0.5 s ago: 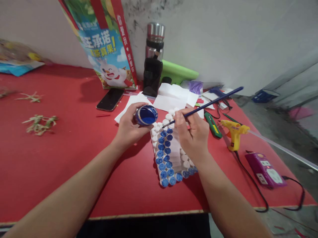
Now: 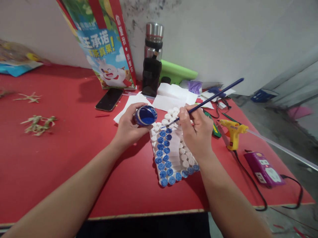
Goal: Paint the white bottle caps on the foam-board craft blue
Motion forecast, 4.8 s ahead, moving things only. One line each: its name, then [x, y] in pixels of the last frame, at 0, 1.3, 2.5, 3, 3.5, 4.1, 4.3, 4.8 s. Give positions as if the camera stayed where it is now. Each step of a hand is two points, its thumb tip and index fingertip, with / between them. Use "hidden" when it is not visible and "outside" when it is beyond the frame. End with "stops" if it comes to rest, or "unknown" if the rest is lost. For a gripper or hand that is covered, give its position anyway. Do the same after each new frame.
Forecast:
long blue paintbrush: [203, 104] [200, 105] [202, 104] [200, 103] [202, 106] [202, 104] [209, 105] [199, 108]
right hand: [182, 109]/[180, 118] [176, 113]/[174, 122] [179, 111]/[178, 121] [178, 111]/[177, 121] [177, 114]/[175, 120] [176, 114]/[175, 123] [179, 112]/[176, 119] [172, 115]/[170, 122]

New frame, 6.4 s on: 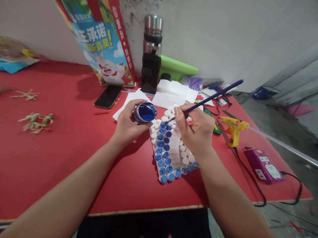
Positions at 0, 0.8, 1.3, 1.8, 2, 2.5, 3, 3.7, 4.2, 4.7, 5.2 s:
long blue paintbrush: [203, 102] [206, 100] [213, 101] [202, 101] [202, 101] [200, 101] [219, 103] [197, 109] [196, 109] [195, 109] [207, 106]
right hand: [176, 109]/[174, 118] [179, 107]/[178, 118] [182, 106]/[179, 114] [177, 109]/[175, 119] [176, 109]/[174, 118] [173, 110]/[172, 117] [185, 106]/[180, 110] [169, 113]/[165, 116] [167, 112]/[164, 117] [167, 113]/[164, 117] [176, 109]/[171, 114]

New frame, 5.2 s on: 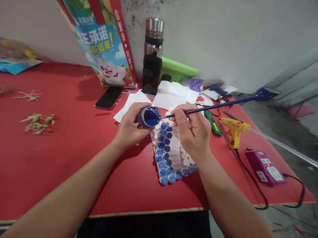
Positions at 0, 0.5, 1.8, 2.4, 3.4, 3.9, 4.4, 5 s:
long blue paintbrush: [209, 108] [209, 104] [205, 103] [208, 101] [210, 108] [196, 108] [205, 107] [213, 106]
left hand: [155, 125]/[153, 108] [151, 123]/[147, 105] [151, 123]/[147, 105] [152, 123]/[147, 105] [156, 125]/[154, 107] [156, 125]/[155, 108] [155, 125]/[154, 108] [154, 125]/[151, 107]
right hand: [177, 111]/[172, 116] [182, 111]/[177, 118] [181, 110]/[177, 118] [183, 109]/[180, 118] [176, 112]/[171, 115] [170, 113]/[165, 118] [177, 111]/[171, 116] [184, 108]/[177, 113]

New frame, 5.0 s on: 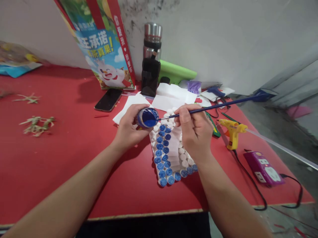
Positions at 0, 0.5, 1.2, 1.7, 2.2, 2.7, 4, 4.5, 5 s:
long blue paintbrush: [210, 108] [212, 106] [204, 105] [205, 104] [205, 104] [208, 104] [203, 107] [208, 106] [206, 105]

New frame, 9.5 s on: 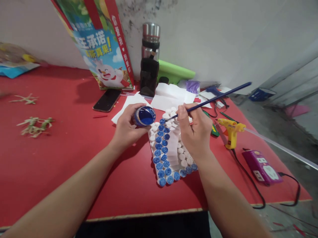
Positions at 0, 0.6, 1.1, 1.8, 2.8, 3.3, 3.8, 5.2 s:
long blue paintbrush: [207, 102] [203, 104] [202, 105] [203, 105] [199, 106] [205, 104] [204, 101] [195, 107]
right hand: [180, 108]/[177, 116] [177, 109]/[173, 115] [175, 112]/[171, 115] [174, 113]/[170, 116] [172, 114]/[168, 117] [179, 108]/[174, 114] [180, 109]/[175, 116] [171, 113]/[167, 117]

